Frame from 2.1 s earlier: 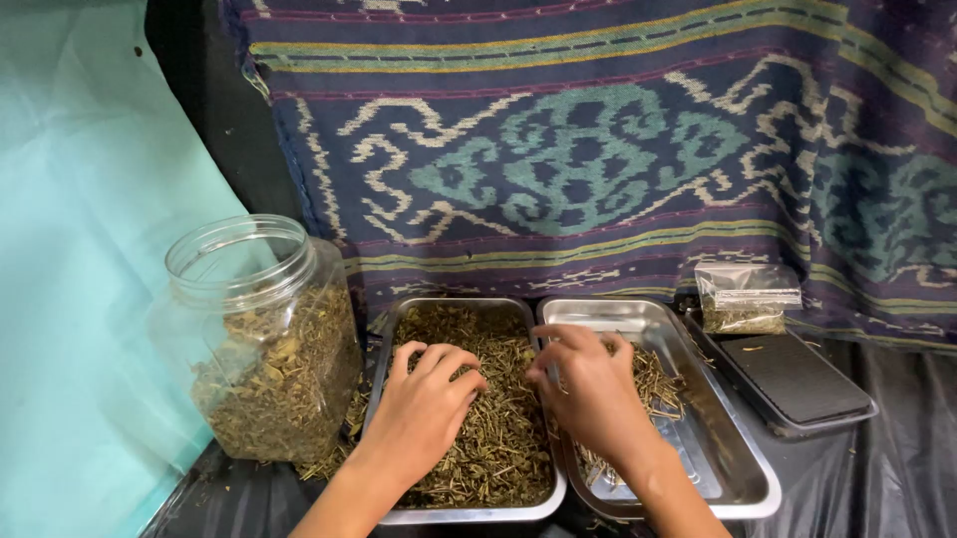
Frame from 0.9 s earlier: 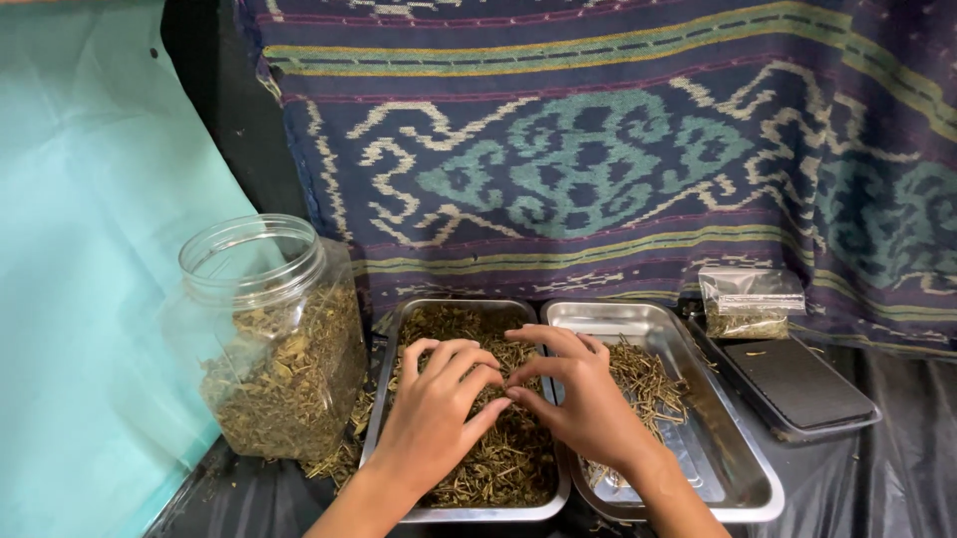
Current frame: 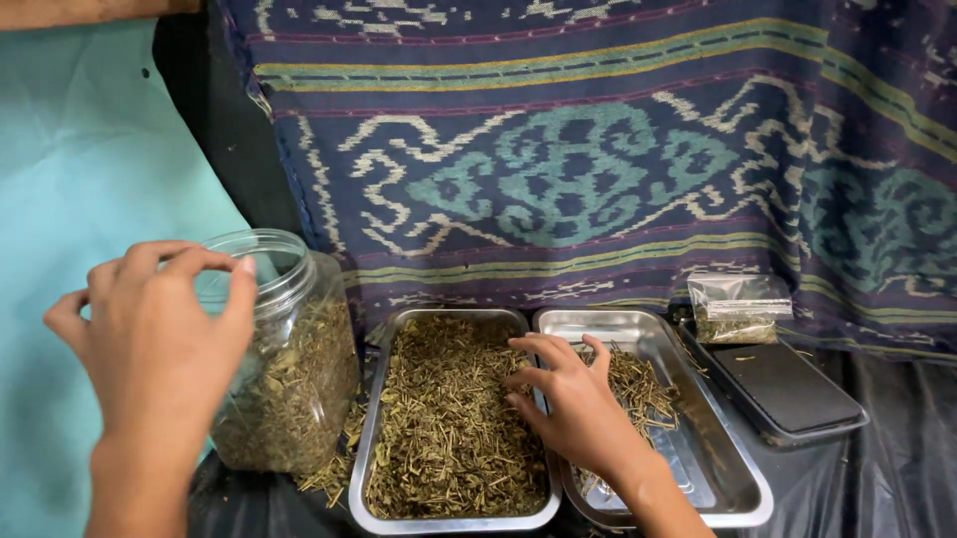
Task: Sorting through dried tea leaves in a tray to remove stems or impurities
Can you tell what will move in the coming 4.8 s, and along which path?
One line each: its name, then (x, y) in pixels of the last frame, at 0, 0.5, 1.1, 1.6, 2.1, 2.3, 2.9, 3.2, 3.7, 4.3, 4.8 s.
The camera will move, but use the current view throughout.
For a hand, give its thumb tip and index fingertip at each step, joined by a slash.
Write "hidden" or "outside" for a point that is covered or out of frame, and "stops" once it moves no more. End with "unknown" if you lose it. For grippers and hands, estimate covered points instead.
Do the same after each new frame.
left hand: (242, 268)/(233, 285) (461, 498)/(420, 420) (452, 430)/(419, 435) (467, 433)/(453, 418) (477, 425)/(479, 402) (471, 420)/(467, 405) (483, 410)/(480, 399) (463, 396)/(463, 393) (473, 415)/(467, 407) (472, 424)/(466, 416) (472, 410)/(468, 408)
right hand: (508, 405)/(506, 392) (507, 405)/(508, 394) (506, 410)/(506, 397) (505, 411)/(503, 399) (509, 400)/(506, 393) (501, 404)/(496, 396) (486, 404)/(486, 400) (532, 372)/(534, 366) (493, 416)/(500, 414) (571, 356)/(575, 359) (520, 380)/(521, 373)

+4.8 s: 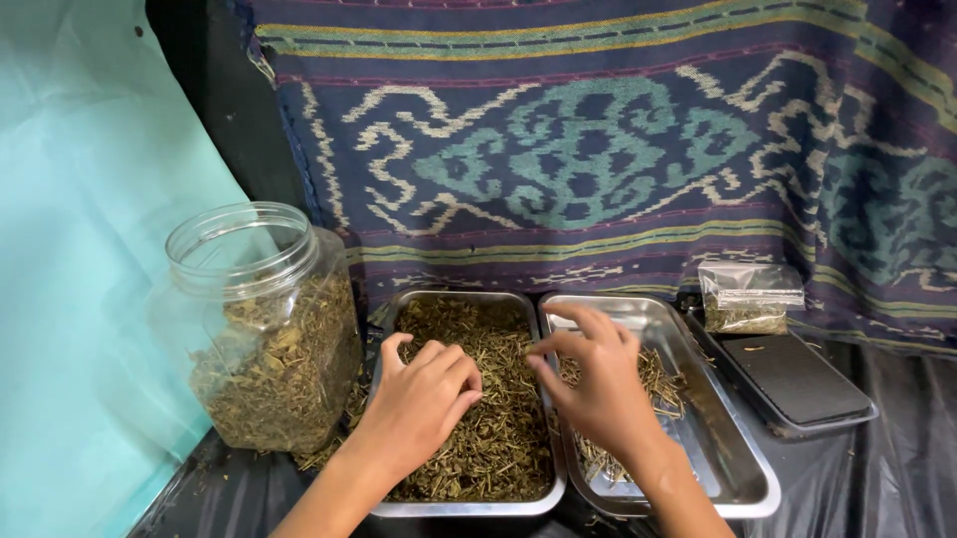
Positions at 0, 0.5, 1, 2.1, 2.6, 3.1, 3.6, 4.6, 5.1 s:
left hand: (478, 396)/(474, 393) (491, 396)/(488, 377) (480, 415)/(471, 416) (466, 382)/(461, 381) (465, 381)/(458, 380) (496, 397)/(491, 374) (490, 386)/(485, 383) (255, 257)/(261, 266) (490, 348)/(495, 336)
right hand: (529, 366)/(530, 359) (511, 389)/(513, 383) (535, 366)/(530, 352) (499, 417)/(500, 404) (495, 443)/(495, 436) (508, 377)/(505, 378) (505, 377)/(503, 372) (554, 355)/(555, 352) (515, 410)/(516, 394)

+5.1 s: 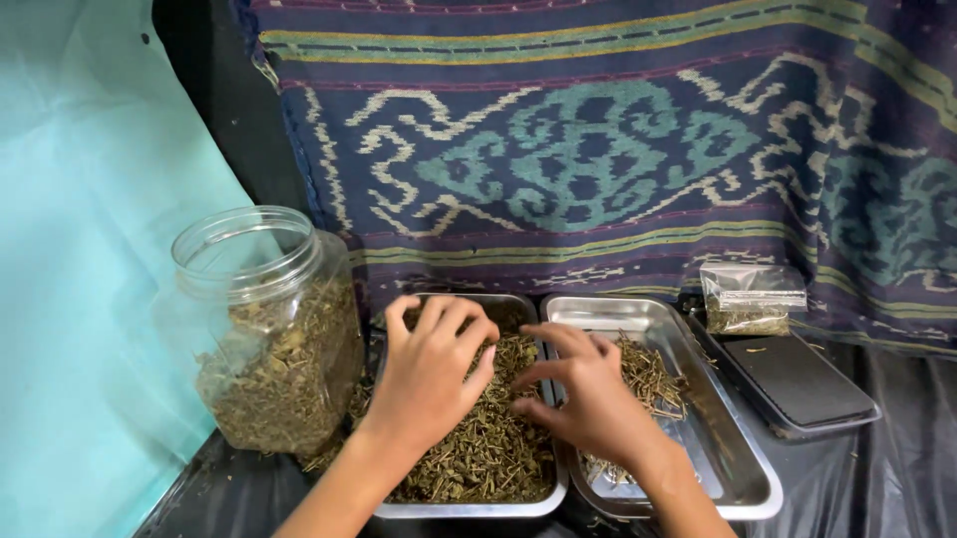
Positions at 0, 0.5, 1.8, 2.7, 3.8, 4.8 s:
left hand: (490, 349)/(494, 337) (492, 389)/(496, 377) (438, 305)/(432, 310) (468, 322)/(465, 320) (466, 373)/(467, 368) (494, 404)/(486, 385)
right hand: (514, 411)/(515, 395) (514, 409)/(514, 403) (521, 392)/(523, 392) (490, 423)/(494, 409) (568, 358)/(568, 346) (509, 403)/(511, 397)

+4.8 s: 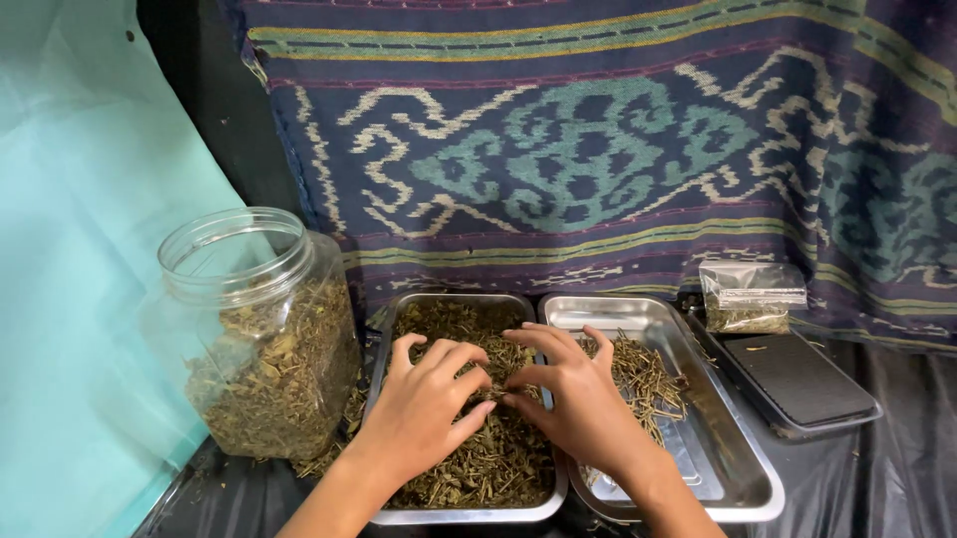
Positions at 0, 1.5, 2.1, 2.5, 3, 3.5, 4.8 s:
left hand: (491, 407)/(484, 387) (467, 378)/(465, 375) (458, 382)/(456, 375) (475, 390)/(462, 380) (475, 419)/(467, 405) (492, 411)/(490, 394) (488, 419)/(487, 400)
right hand: (507, 405)/(508, 399) (498, 423)/(493, 412) (523, 387)/(516, 384) (565, 361)/(565, 356) (551, 365)/(548, 355) (505, 405)/(504, 399) (516, 413)/(511, 394)

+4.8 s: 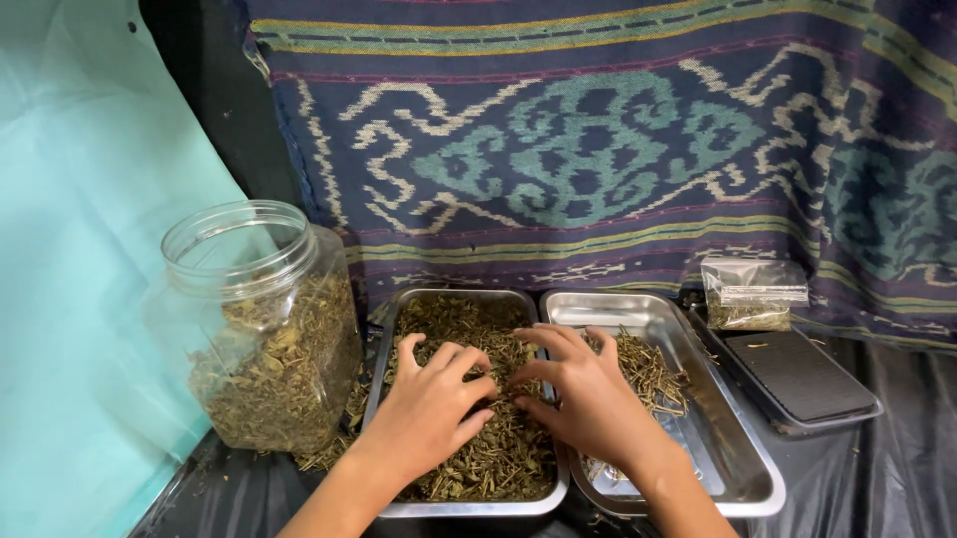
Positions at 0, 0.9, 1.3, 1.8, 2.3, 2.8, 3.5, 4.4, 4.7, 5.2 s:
left hand: (490, 415)/(489, 395) (487, 402)/(485, 391) (478, 396)/(478, 392) (486, 397)/(483, 389) (492, 396)/(487, 390) (484, 387)/(488, 378) (496, 389)/(496, 380) (473, 381)/(475, 373) (479, 382)/(478, 373) (499, 412)/(492, 392)
right hand: (518, 408)/(513, 390) (515, 389)/(515, 383) (537, 392)/(542, 384) (511, 411)/(512, 399) (509, 404)/(509, 398) (513, 407)/(508, 393) (503, 394)/(509, 393) (574, 359)/(577, 351) (524, 427)/(519, 399) (516, 399)/(520, 394)

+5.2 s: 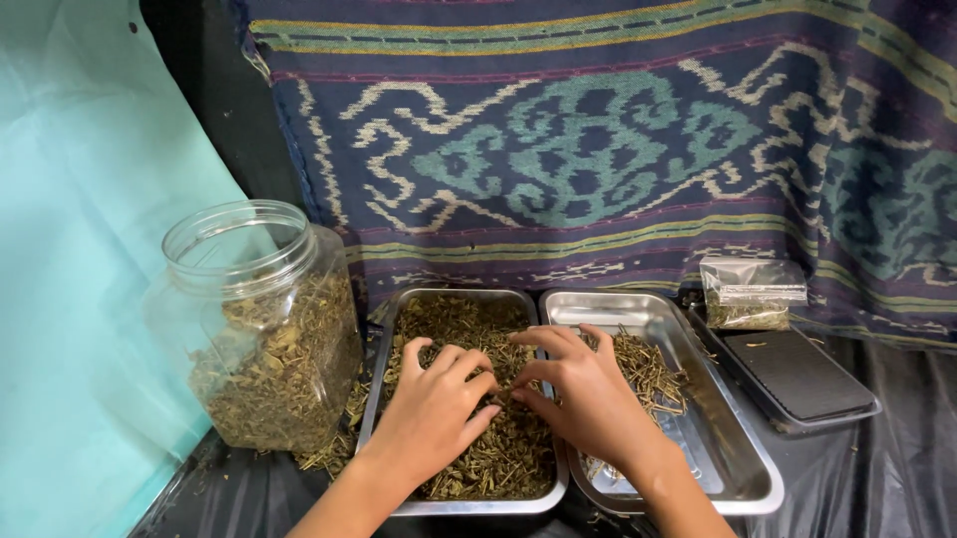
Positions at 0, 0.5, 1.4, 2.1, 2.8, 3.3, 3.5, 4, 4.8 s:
left hand: (499, 410)/(492, 390) (493, 401)/(494, 392) (489, 386)/(493, 379) (500, 392)/(502, 383) (484, 379)/(482, 371) (484, 378)/(481, 370) (490, 386)/(490, 375) (497, 388)/(490, 373) (452, 337)/(455, 319)
right hand: (516, 397)/(520, 392) (505, 407)/(507, 391) (514, 399)/(522, 392) (511, 390)/(511, 385) (492, 446)/(496, 430) (502, 404)/(504, 398) (503, 388)/(506, 382) (504, 380)/(501, 379) (520, 362)/(517, 354)

